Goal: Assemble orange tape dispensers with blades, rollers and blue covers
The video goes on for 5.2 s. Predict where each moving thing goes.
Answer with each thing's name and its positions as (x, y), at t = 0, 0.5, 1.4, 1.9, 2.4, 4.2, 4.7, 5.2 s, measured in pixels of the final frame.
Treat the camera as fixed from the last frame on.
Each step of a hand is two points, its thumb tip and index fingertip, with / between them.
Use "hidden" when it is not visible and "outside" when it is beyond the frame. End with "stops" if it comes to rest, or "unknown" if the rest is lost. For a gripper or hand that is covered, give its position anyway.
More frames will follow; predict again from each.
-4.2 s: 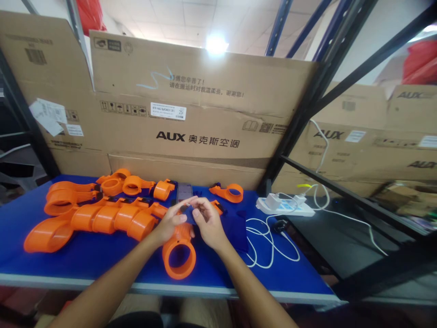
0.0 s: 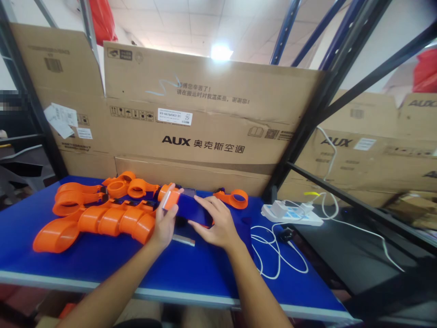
orange tape dispenser: (179, 202) (177, 202) (175, 201) (193, 212) (189, 212) (182, 209) (168, 229) (156, 224)
orange tape dispenser: (116, 189) (116, 189) (116, 189) (116, 189) (116, 189) (118, 175) (138, 178) (166, 187)
orange tape dispenser: (126, 177) (126, 177) (126, 177) (126, 177) (126, 177) (122, 160) (138, 155) (164, 165)
blue plastic cover: (193, 210) (190, 209) (189, 208) (198, 188) (187, 191) (180, 192) hidden hidden
left hand: (176, 204)/(172, 186) (180, 201)/(172, 188) (176, 199)/(172, 190) (190, 217)/(191, 200) (189, 208)/(185, 196) (116, 165)/(113, 160) (128, 162)/(123, 161) (154, 174)/(153, 175)
right hand: (192, 220)/(195, 196) (191, 218)/(192, 196) (191, 218)/(194, 195) (211, 199)/(200, 199) (202, 209)/(199, 192) (185, 213)/(188, 194) (170, 227)/(175, 216) (157, 221)/(166, 209)

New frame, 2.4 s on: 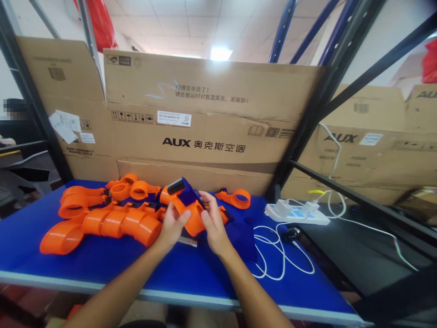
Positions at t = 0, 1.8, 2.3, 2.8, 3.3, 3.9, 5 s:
orange tape dispenser: (190, 212) (182, 209) (169, 230) (158, 225) (163, 229) (170, 235) (170, 235)
orange tape dispenser: (119, 191) (121, 177) (139, 179) (166, 188) (175, 194) (182, 208) (187, 208)
orange tape dispenser: (129, 179) (124, 163) (139, 157) (164, 167) (172, 172) (177, 184) (145, 193)
left hand: (190, 209)/(186, 197) (118, 168)/(116, 163) (129, 165)/(125, 164) (155, 175)/(154, 177) (163, 181)/(162, 182) (169, 192)/(166, 193) (157, 183)/(157, 181)
right hand: (202, 209)/(200, 193) (186, 214)/(189, 195) (172, 228)/(176, 217) (159, 222)/(168, 210) unknown

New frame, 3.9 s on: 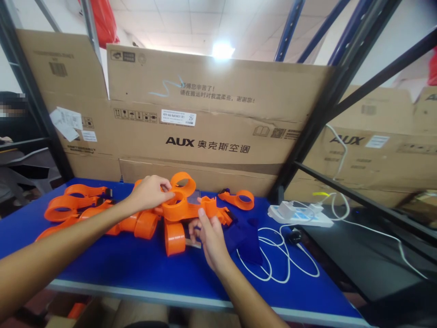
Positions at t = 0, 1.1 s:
orange tape dispenser: (182, 185) (150, 193)
left hand: (173, 193)/(170, 193) (161, 184)/(160, 181)
right hand: (199, 208)/(195, 205) (211, 193)/(199, 193)

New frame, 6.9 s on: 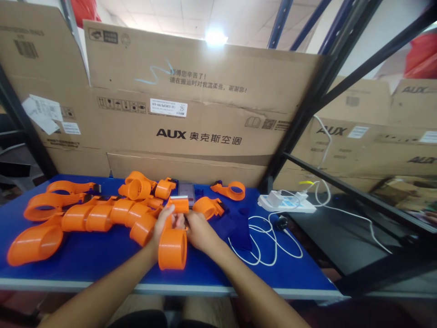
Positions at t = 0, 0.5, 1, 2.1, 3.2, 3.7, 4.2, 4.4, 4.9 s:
orange tape dispenser: (174, 239) (175, 239) (178, 240) (179, 246) (179, 244) (180, 245) (181, 245) (181, 246) (183, 242)
small blue roller: hidden hidden hidden hidden hidden hidden hidden (206, 181) (196, 204)
black blade holder: hidden hidden (200, 211) (186, 206) (184, 205) (186, 207) (186, 207) (186, 207) (184, 203)
left hand: (175, 203)/(178, 223) (177, 203)/(179, 223) (180, 204)/(180, 215) (185, 205)/(185, 213) (181, 206)/(182, 221) (184, 206)/(183, 219) (185, 207)/(184, 220) (186, 207)/(185, 219) (182, 202)/(184, 209)
right hand: (181, 224)/(175, 220) (182, 225)/(178, 219) (196, 213)/(194, 206) (195, 213)/(186, 203) (202, 227)/(203, 229) (205, 186)/(206, 186) (198, 190)/(200, 186) (201, 183)/(203, 180) (195, 207)/(192, 192)

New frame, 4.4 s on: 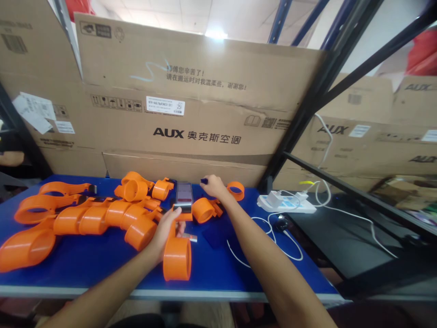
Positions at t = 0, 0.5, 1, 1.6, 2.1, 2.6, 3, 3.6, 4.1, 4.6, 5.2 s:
orange tape dispenser: (178, 250) (180, 245) (181, 248) (183, 251) (179, 268) (180, 268) (178, 268) (177, 251) (180, 250) (191, 250) (195, 244)
blue plastic cover: hidden hidden hidden hidden hidden hidden hidden hidden (228, 227) (210, 201) (207, 209)
small blue roller: (204, 181) (193, 206) (189, 222) (187, 224) hidden hidden hidden hidden hidden (176, 213) (177, 215)
black blade holder: (183, 209) (181, 204) (179, 206) (178, 209) (186, 217) hidden hidden hidden hidden hidden hidden
left hand: (183, 209)/(182, 221) (179, 204)/(181, 211) (184, 210)/(181, 214) (184, 214)/(184, 217) (190, 225)/(192, 206) (195, 230)/(195, 205) (190, 227)/(197, 209) (176, 210)/(188, 200) (177, 210)/(187, 197) (178, 215)/(187, 199) (179, 217)/(183, 197)
right hand: (199, 184)/(201, 180) (192, 209)/(189, 193) (194, 217)/(190, 196) (194, 222)/(188, 202) (199, 215)/(190, 202) (191, 220)/(194, 216) (196, 216)/(190, 213) (211, 244)/(211, 228) (223, 221)/(220, 222) (226, 202)/(224, 196) (209, 213)/(206, 201)

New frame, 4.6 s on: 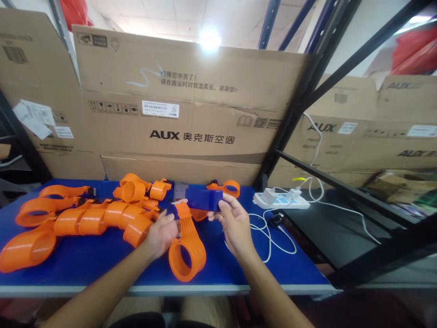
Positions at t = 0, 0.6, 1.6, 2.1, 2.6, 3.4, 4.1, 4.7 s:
orange tape dispenser: (186, 246) (191, 240) (192, 225) (184, 212) (184, 212) (211, 237) (206, 237) (198, 234)
blue plastic cover: (204, 199) (202, 206) (199, 217) (195, 223) (194, 224) (199, 226) hidden hidden
black blade holder: hidden hidden hidden hidden hidden (180, 219) (180, 233) (173, 224)
left hand: (173, 213)/(183, 198) (175, 214)/(179, 196) (176, 217)/(175, 195) (183, 217)/(174, 204) (182, 216)/(174, 203) (186, 227)/(188, 227) (166, 255)/(179, 250) (140, 190)/(136, 185)
right hand: (219, 199)/(218, 194) (204, 210)/(201, 199) (199, 228)/(197, 204) (202, 232)/(197, 212) (200, 234)/(200, 210) (223, 243)/(223, 230) (214, 227)/(221, 236) (214, 227)/(217, 217)

